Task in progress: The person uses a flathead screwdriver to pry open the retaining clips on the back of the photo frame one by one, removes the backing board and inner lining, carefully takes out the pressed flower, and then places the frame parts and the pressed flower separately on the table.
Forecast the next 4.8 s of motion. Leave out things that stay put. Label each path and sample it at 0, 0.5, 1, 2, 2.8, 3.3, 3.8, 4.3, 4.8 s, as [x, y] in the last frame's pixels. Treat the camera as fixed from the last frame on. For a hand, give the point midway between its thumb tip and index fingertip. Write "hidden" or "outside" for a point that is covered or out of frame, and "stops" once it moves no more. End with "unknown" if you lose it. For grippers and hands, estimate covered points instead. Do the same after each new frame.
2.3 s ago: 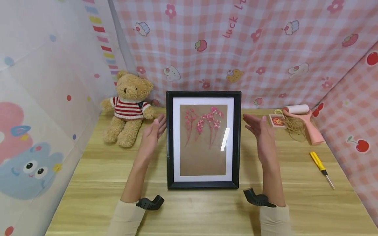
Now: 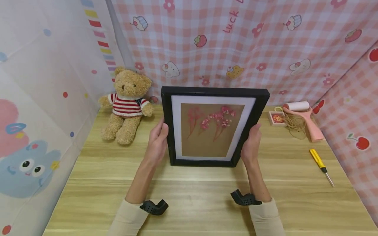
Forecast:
black photo frame: [209, 130] [209, 133] [208, 150] [199, 165] [198, 162] stops
left hand: [166, 118] [166, 121] [158, 119] [158, 131] [159, 133] [161, 131] [163, 130] [169, 131] [173, 134]
right hand: [249, 119] [249, 123] [243, 121] [228, 130] [222, 130] [220, 129] [219, 129] [220, 128] [244, 134]

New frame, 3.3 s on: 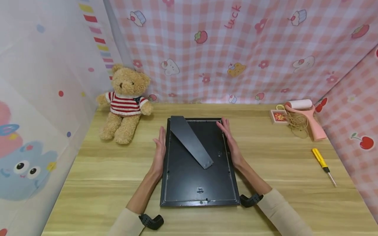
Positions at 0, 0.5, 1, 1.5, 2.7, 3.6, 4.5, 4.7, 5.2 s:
yellow-handled screwdriver: [324, 165] [324, 165] [324, 165] [324, 165] [322, 163] [266, 138] [195, 145] [191, 143] [187, 140]
left hand: [160, 131] [162, 130] [168, 130] [172, 133] [172, 138] [173, 140] stops
right hand: [221, 128] [220, 128] [220, 128] [245, 134] [314, 158] [259, 136] [193, 143] [188, 142] [185, 140]

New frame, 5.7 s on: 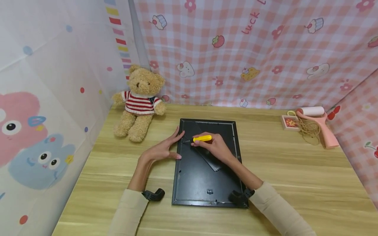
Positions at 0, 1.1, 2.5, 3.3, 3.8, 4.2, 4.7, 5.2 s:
yellow-handled screwdriver: [198, 140] [201, 140] [198, 167] [190, 167] [187, 167] [198, 164] [188, 163] [183, 162]
right hand: [193, 140] [196, 142] [193, 165] [185, 168] [183, 168] [191, 163] [183, 164] [179, 165]

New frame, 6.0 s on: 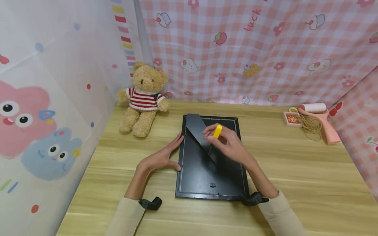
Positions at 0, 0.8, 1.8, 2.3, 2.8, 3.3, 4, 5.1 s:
black photo frame: [212, 155] [213, 156] [213, 145] [220, 147] [223, 146] stops
yellow-handled screwdriver: [215, 137] [237, 121] [263, 134] [271, 154] [273, 168] [285, 156] [214, 141] [201, 142]
left hand: [183, 150] [184, 177] [169, 140] [177, 136] [183, 129] [186, 134] [186, 139] [186, 138]
right hand: [205, 137] [231, 119] [256, 136] [263, 155] [265, 168] [269, 154] [211, 138] [197, 140]

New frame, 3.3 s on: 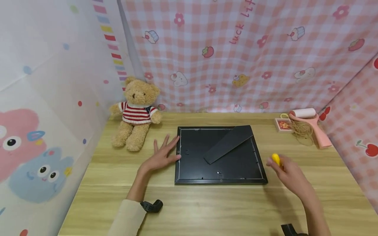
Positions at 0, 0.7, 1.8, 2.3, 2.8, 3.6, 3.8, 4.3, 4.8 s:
yellow-handled screwdriver: [278, 162] [207, 150] [195, 152] [192, 148] [185, 145] [188, 141] [220, 129] [260, 128] [261, 136]
left hand: [180, 144] [180, 149] [180, 148] [179, 148] [180, 148] [179, 148] [179, 150] [183, 168] [178, 163]
right hand: [262, 161] [204, 148] [190, 150] [187, 148] [181, 148] [186, 142] [212, 127] [247, 125] [253, 137]

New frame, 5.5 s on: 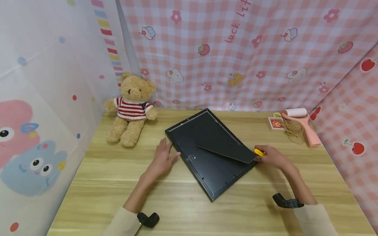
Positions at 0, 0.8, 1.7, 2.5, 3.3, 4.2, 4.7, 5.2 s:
yellow-handled screwdriver: [263, 155] [262, 183] [208, 131] [201, 129] [193, 125] [203, 144] [205, 166] [204, 165]
left hand: [175, 147] [185, 140] [185, 142] [185, 142] [185, 142] [185, 151] stops
right hand: [251, 156] [248, 180] [204, 131] [197, 129] [189, 127] [199, 144] [201, 164] [199, 164]

